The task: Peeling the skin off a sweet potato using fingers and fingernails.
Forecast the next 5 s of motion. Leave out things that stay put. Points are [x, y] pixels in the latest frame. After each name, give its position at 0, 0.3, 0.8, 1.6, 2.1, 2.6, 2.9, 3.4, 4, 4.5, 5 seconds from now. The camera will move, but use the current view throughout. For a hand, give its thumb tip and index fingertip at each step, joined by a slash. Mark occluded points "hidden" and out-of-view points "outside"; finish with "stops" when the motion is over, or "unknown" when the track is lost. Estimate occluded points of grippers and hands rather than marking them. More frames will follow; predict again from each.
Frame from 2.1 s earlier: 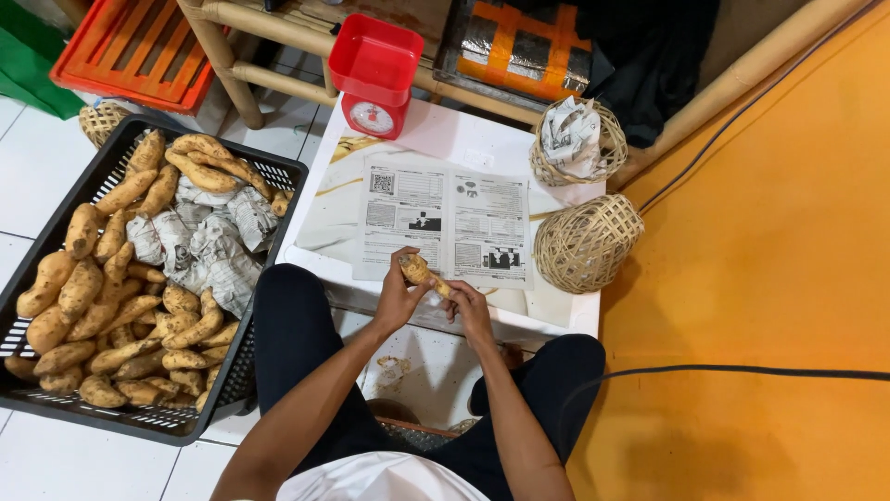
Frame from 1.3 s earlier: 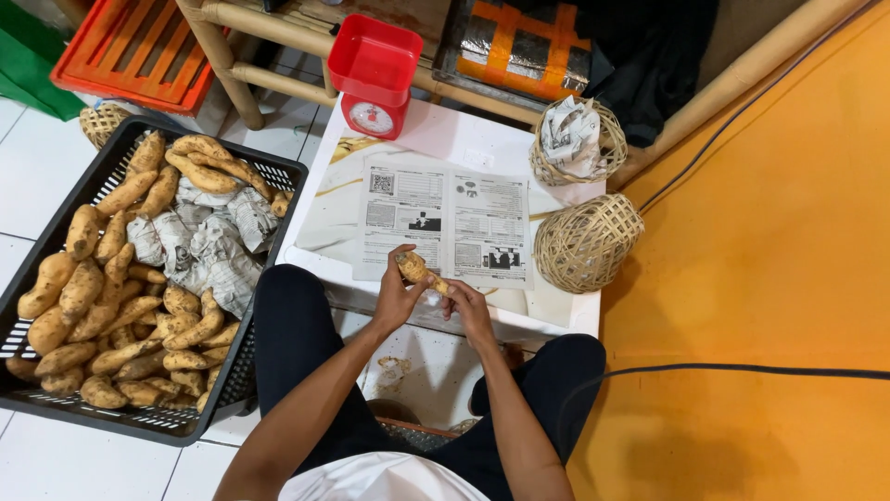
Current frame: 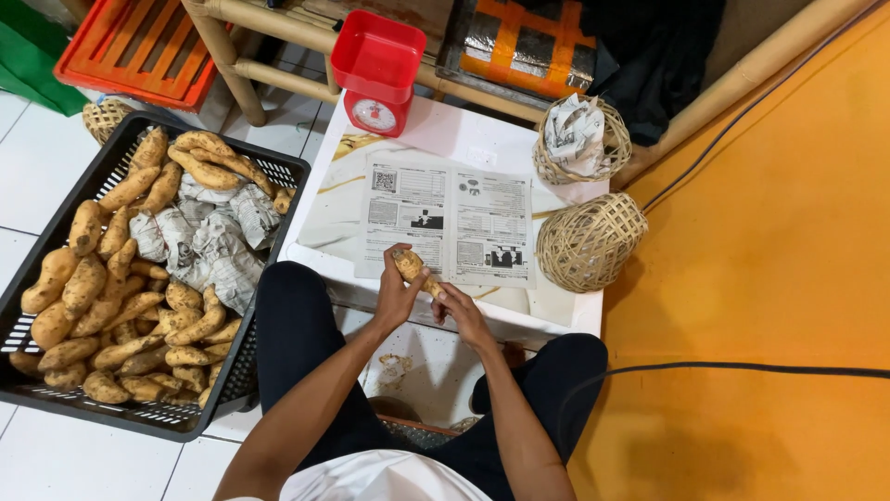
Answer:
curved tan sweet potato: [416, 271] [416, 273] [427, 277] [414, 271] [429, 277] [427, 272] [418, 267] [421, 265] [419, 262] [421, 261] [435, 271]
left hand: [427, 271]/[409, 247] [405, 257]/[405, 246] [439, 284]/[424, 255] [420, 264]/[408, 247] [418, 259]/[430, 255] [428, 267]/[426, 252] [420, 260]/[417, 249] [420, 261]/[415, 252] [419, 261]/[409, 246] [420, 262]/[404, 245] [444, 283]/[432, 252]
right hand: [439, 293]/[427, 290] [438, 294]/[427, 290] [452, 284]/[439, 297] [433, 301]/[421, 295] [447, 285]/[437, 302] [446, 287]/[435, 292] [422, 303]/[420, 292] [434, 293]/[425, 301] [443, 286]/[436, 311] [453, 285]/[448, 286] [477, 283]/[469, 291]

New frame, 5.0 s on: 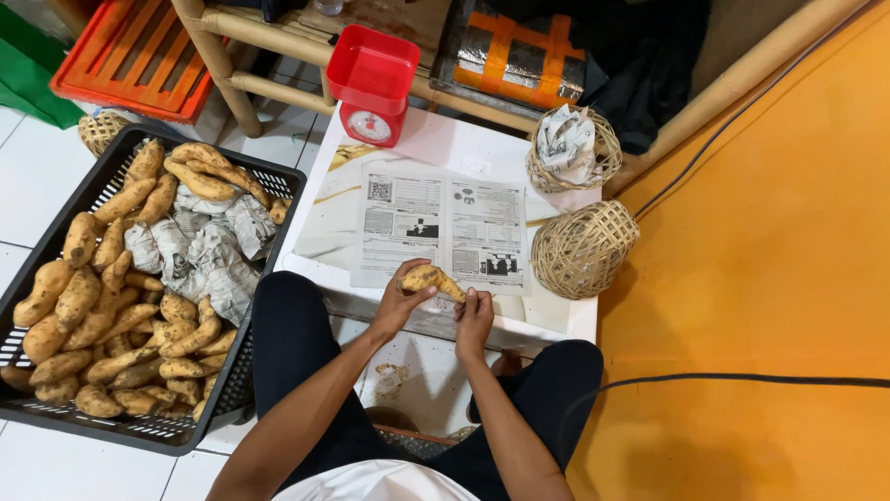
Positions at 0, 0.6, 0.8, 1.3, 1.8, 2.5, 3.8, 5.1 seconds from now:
curved tan sweet potato: [432, 278] [419, 269] [416, 268] [422, 273] [427, 277] [419, 272] stops
left hand: [441, 291]/[429, 260] [422, 274]/[412, 251] [414, 269]/[405, 250] [427, 278]/[416, 255] [431, 284]/[421, 257] [419, 276]/[410, 254] stops
right hand: [474, 290]/[466, 298] [453, 288]/[452, 282] [451, 292]/[453, 280] [463, 290]/[460, 289] [467, 286]/[459, 299] [461, 291]/[457, 295] [458, 290]/[450, 275] [441, 294]/[445, 283]

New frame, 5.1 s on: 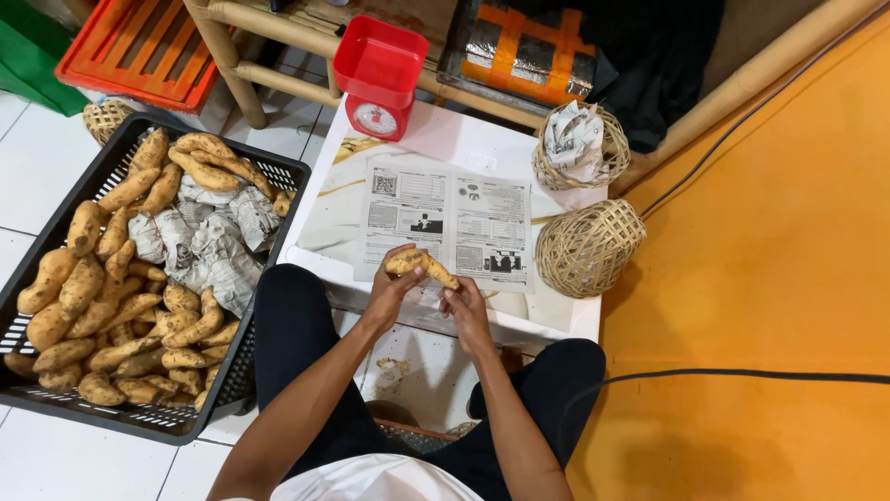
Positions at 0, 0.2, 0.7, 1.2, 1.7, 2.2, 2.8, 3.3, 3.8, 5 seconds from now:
curved tan sweet potato: [423, 263] [417, 262] [425, 267] [421, 266] [422, 266] [422, 273] [424, 271] [425, 273] [432, 281] [429, 272]
left hand: [424, 269]/[413, 245] [418, 265]/[408, 245] [435, 278]/[429, 250] [429, 269]/[418, 243] [414, 258]/[415, 246] [416, 256]/[415, 248] [432, 267]/[402, 233] [413, 258]/[417, 245] [429, 268]/[431, 252] [439, 284]/[429, 250]
right hand: [445, 289]/[449, 278] [439, 291]/[443, 278] [451, 281]/[433, 297] [445, 303]/[427, 290] [436, 295]/[431, 297] [425, 304]/[429, 301] [418, 306]/[423, 309] [432, 299]/[421, 306] [454, 288]/[451, 317] [437, 295]/[427, 311]

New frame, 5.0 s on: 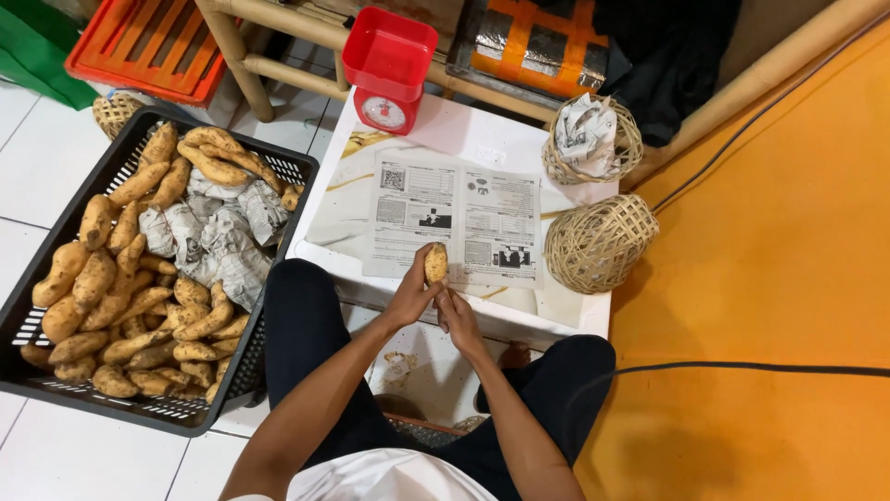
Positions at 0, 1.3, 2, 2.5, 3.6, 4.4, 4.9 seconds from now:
curved tan sweet potato: [437, 267] [443, 286] [441, 284] [448, 286] [462, 292] [458, 278] [456, 281]
left hand: [447, 280]/[437, 245] [456, 294]/[451, 263] [454, 292]/[449, 266] [458, 300]/[453, 271] [459, 305]/[446, 313] [451, 301]/[442, 289] [446, 293]/[443, 275]
right hand: [445, 291]/[435, 306] [463, 279]/[465, 273] [487, 272]/[476, 293] [467, 274]/[453, 274] [491, 272]/[471, 283] [446, 285]/[462, 259] [470, 270]/[465, 267]

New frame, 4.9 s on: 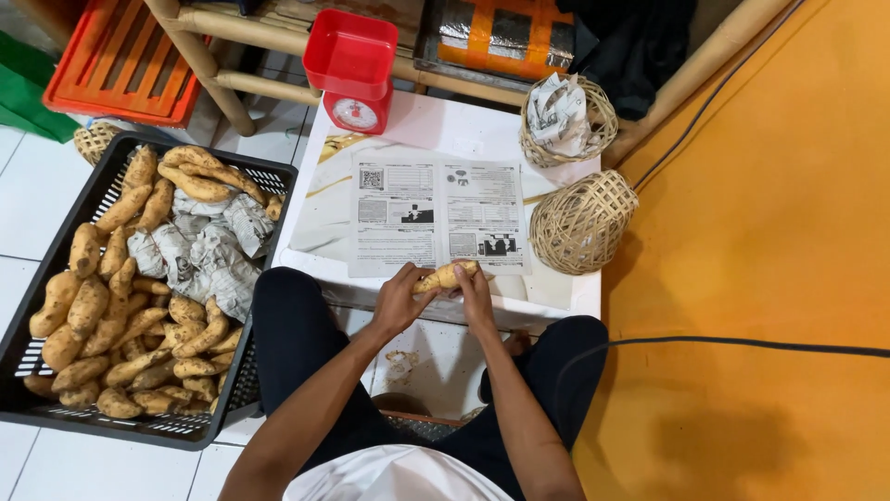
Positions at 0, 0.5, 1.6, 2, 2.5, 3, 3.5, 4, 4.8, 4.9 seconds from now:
curved tan sweet potato: [445, 277] [438, 274] [444, 286] [438, 285] [432, 280] [444, 288] [446, 291] stops
left hand: [436, 290]/[431, 273] [431, 283]/[424, 268] [442, 302]/[439, 277] [429, 297]/[428, 283] [439, 295]/[429, 283] [432, 282]/[447, 288] [436, 285]/[451, 297] [439, 286]/[452, 298] [437, 286]/[442, 313] [445, 288]/[443, 310]
right hand: [457, 265]/[454, 262] [436, 275]/[449, 268] [469, 266]/[458, 278] [423, 297]/[446, 271] [443, 280]/[441, 264] [464, 272]/[456, 261] [460, 275]/[454, 265] [462, 267]/[448, 270] [461, 267]/[460, 280] [461, 266]/[461, 282]

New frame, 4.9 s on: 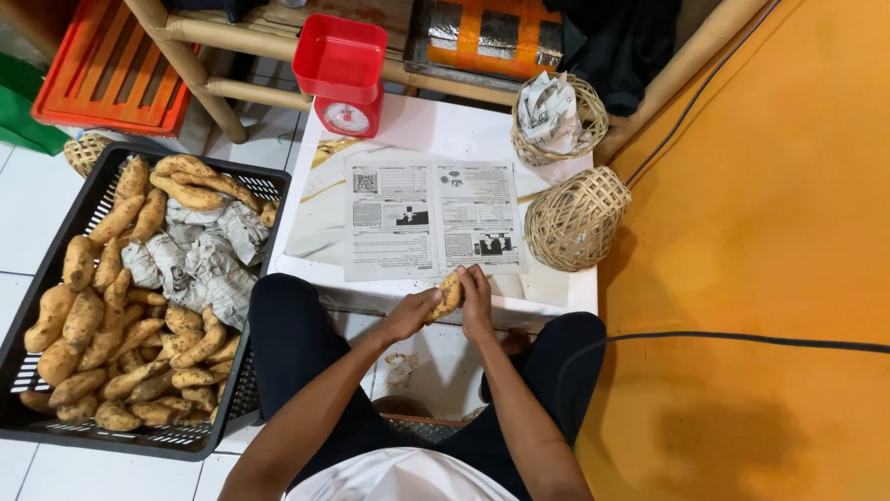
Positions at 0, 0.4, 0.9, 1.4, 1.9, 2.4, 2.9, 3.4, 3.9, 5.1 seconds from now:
left hand: [442, 288]/[440, 309] [446, 297]/[431, 303] [451, 303]/[440, 308] [447, 298]/[438, 297] [433, 284]/[433, 279] [427, 279]/[439, 294] [435, 280]/[438, 294] [437, 282]/[434, 282] [435, 282]/[433, 281] [422, 271]/[434, 295]
right hand: [458, 265]/[458, 281] [451, 270]/[448, 269] [450, 270]/[451, 275] [454, 266]/[450, 275] [437, 283]/[439, 269] [439, 276]/[433, 266] [449, 277]/[437, 267] [445, 283]/[432, 263] [443, 284]/[431, 264] [442, 275]/[437, 268]

